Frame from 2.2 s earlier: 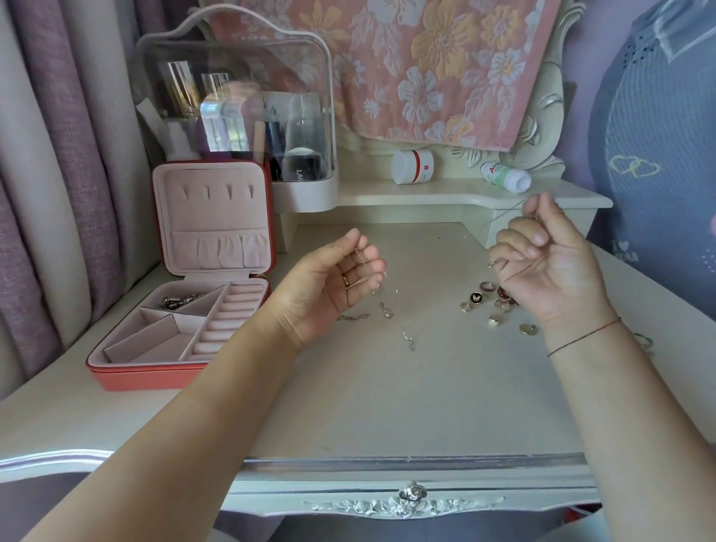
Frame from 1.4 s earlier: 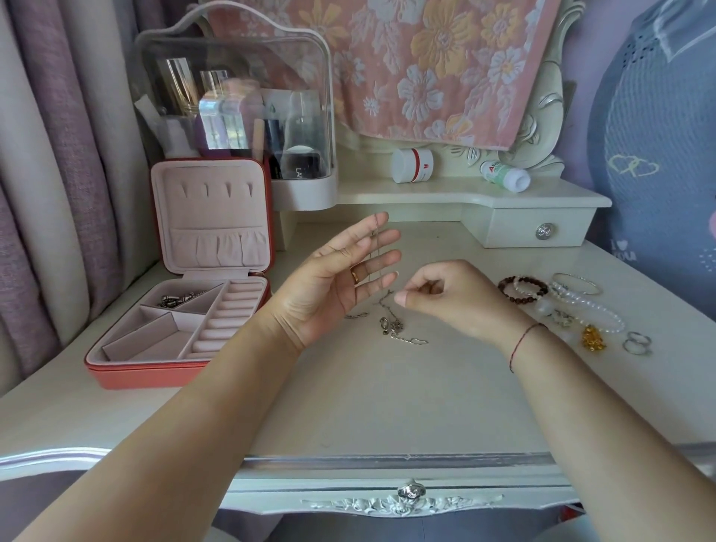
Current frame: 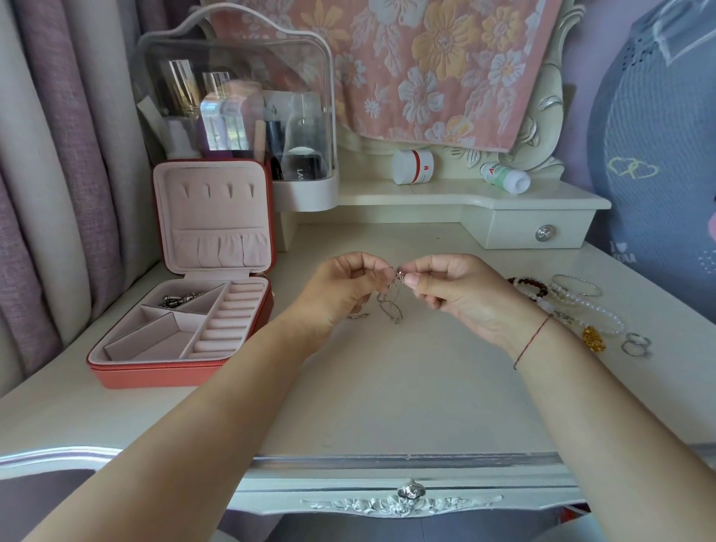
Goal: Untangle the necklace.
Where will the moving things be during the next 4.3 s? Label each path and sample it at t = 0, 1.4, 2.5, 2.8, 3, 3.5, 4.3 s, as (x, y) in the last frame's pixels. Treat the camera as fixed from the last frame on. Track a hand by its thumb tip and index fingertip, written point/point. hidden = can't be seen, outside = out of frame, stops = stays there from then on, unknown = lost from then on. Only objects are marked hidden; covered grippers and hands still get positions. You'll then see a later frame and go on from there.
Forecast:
thin silver chain necklace with pendant: (394, 291) (461, 288) (437, 290) (430, 294) (426, 277) (422, 271) (403, 296)
left hand: (391, 273)/(389, 275) (375, 261)/(368, 273) (435, 328)/(437, 321) (427, 304)/(431, 309) (410, 278)/(422, 287) (371, 257)/(373, 267) (389, 258)/(368, 252)
right hand: (403, 281)/(395, 275) (486, 220)/(480, 191) (458, 238)/(431, 209) (463, 233)/(435, 207) (483, 221)/(458, 196) (476, 226)/(463, 207) (413, 284)/(405, 271)

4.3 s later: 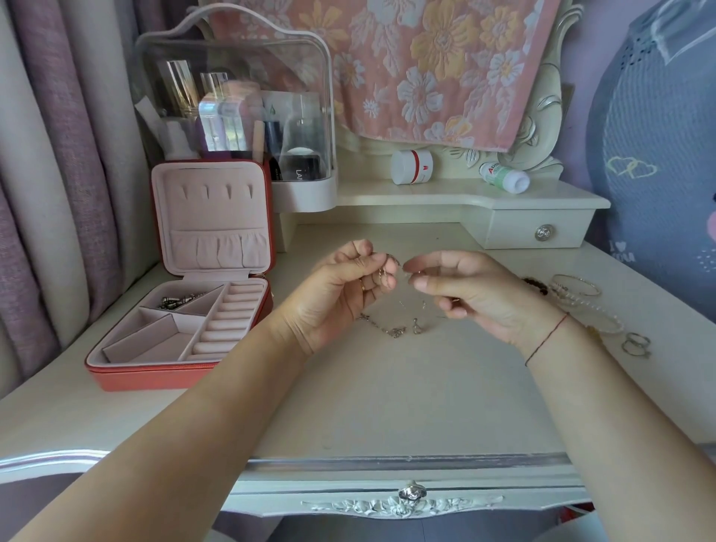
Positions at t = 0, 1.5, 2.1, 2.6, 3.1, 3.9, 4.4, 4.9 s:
thin silver chain necklace with pendant: (403, 296) (432, 228) (437, 288) (430, 318) (417, 287) (435, 335) (432, 334) (405, 286)
left hand: (388, 259)/(368, 253) (362, 247)/(369, 243) (357, 232)/(358, 249) (370, 250)/(369, 264) (260, 212)/(264, 222) (384, 281)/(376, 300) (408, 313)/(409, 309) (393, 271)/(400, 284)
right hand: (413, 284)/(404, 271) (513, 197)/(497, 193) (495, 207)/(483, 217) (487, 207)/(475, 216) (557, 199)/(559, 189) (441, 254)/(449, 284) (407, 321)/(411, 318) (408, 278)/(407, 290)

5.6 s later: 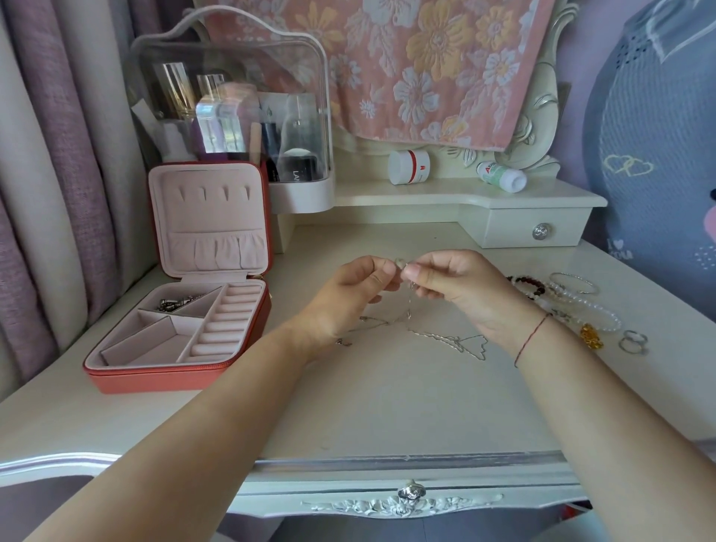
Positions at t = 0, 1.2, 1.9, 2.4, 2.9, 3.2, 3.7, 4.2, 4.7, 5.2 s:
thin silver chain necklace with pendant: (407, 296) (414, 278) (411, 272) (401, 289) (404, 295) (408, 295) (408, 295) (409, 293) (407, 295) (413, 285)
left hand: (392, 265)/(404, 275) (408, 278)/(408, 294) (397, 278)/(405, 291) (396, 272)/(402, 290) (400, 280)/(402, 286) (406, 277)/(404, 285) (398, 273)/(410, 275) (398, 273)/(407, 289) (405, 265)/(408, 296) (390, 254)/(387, 266)
right hand: (402, 270)/(396, 276) (428, 239)/(420, 247) (423, 242)/(419, 249) (402, 274)/(405, 274) (402, 281)/(407, 281) (404, 284)/(406, 287) (410, 277)/(407, 277) (407, 273)/(419, 287) (406, 281)/(412, 284) (408, 272)/(415, 273)

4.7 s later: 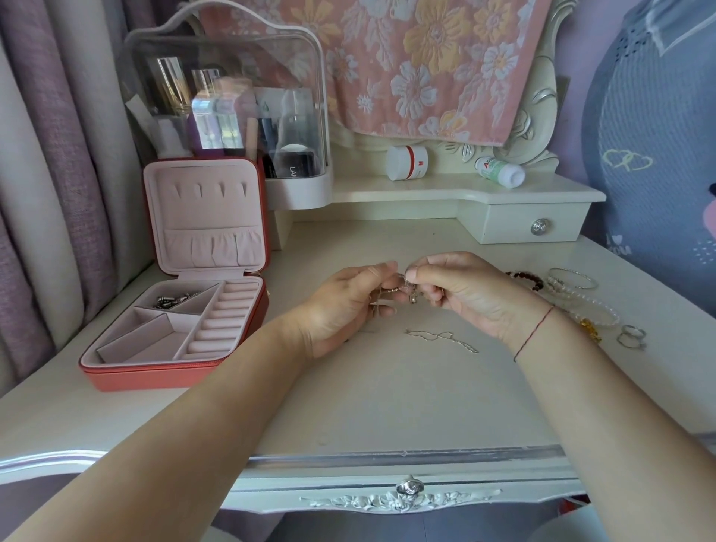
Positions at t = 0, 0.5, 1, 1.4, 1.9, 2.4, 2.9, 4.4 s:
thin silver chain necklace with pendant: (405, 291) (410, 281) (411, 289) (410, 290) (404, 305) (406, 306) (393, 305) (392, 311)
left hand: (402, 261)/(406, 291) (387, 250)/(385, 262) (407, 272)/(406, 269) (406, 280)/(406, 280) (397, 270)/(396, 274) (401, 274)/(403, 263) (401, 272)/(397, 274) (393, 269)/(393, 269)
right hand: (404, 277)/(410, 280) (405, 268)/(412, 269) (408, 271)/(404, 268) (402, 266)/(400, 268) (396, 268)/(396, 270) stops

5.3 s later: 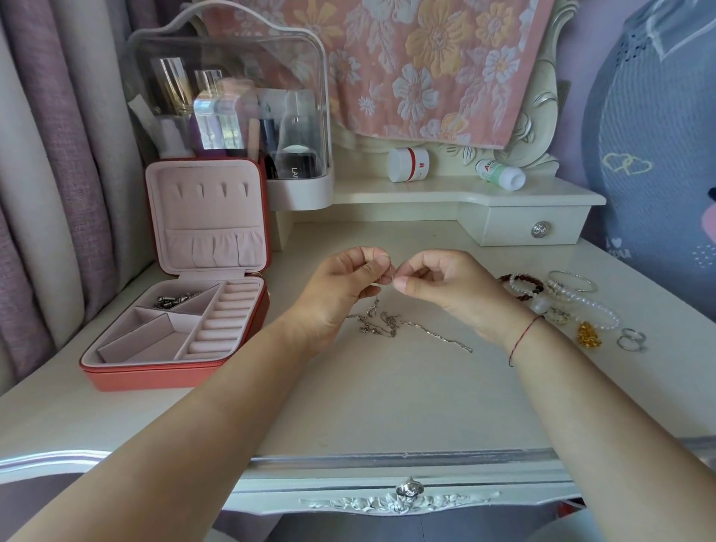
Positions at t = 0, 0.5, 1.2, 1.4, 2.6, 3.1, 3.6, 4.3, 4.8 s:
left hand: (387, 257)/(393, 264) (384, 254)/(386, 260) (386, 261)/(389, 265) (408, 282)/(407, 279) (396, 268)/(398, 274) (399, 264)/(406, 271) (392, 257)/(392, 277) (375, 245)/(378, 267) (381, 243)/(382, 263)
right hand: (392, 281)/(393, 282) (388, 319)/(386, 318) (406, 270)/(403, 276) (402, 269)/(400, 279) (398, 272)/(403, 275) (408, 261)/(409, 269) (415, 257)/(418, 262) (414, 260)/(422, 265) (397, 286)/(411, 275)

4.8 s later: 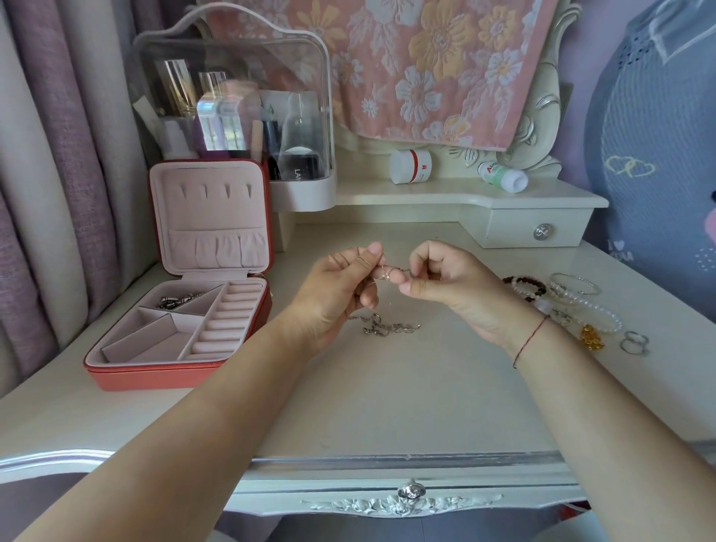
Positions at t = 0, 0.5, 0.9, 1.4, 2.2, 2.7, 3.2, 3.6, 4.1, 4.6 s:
thin silver chain necklace with pendant: (386, 313) (381, 316) (400, 303) (402, 320) (408, 315) (397, 317) (390, 305) (387, 316) (388, 318) (402, 323)
left hand: (384, 245)/(385, 265) (381, 243)/(382, 261) (377, 244)/(380, 266) (399, 263)/(404, 268) (397, 263)/(402, 270) (397, 262)/(395, 264) (393, 249)/(391, 283) (404, 261)/(388, 290) (399, 253)/(395, 283) (399, 253)/(385, 276)
right hand: (399, 288)/(413, 276) (390, 289)/(391, 289) (420, 248)/(424, 261) (435, 228)/(440, 255) (441, 230)/(445, 246) (416, 254)/(417, 266) (404, 265)/(400, 270) (392, 278)/(397, 272) (403, 269)/(406, 275) (400, 273)/(400, 275)

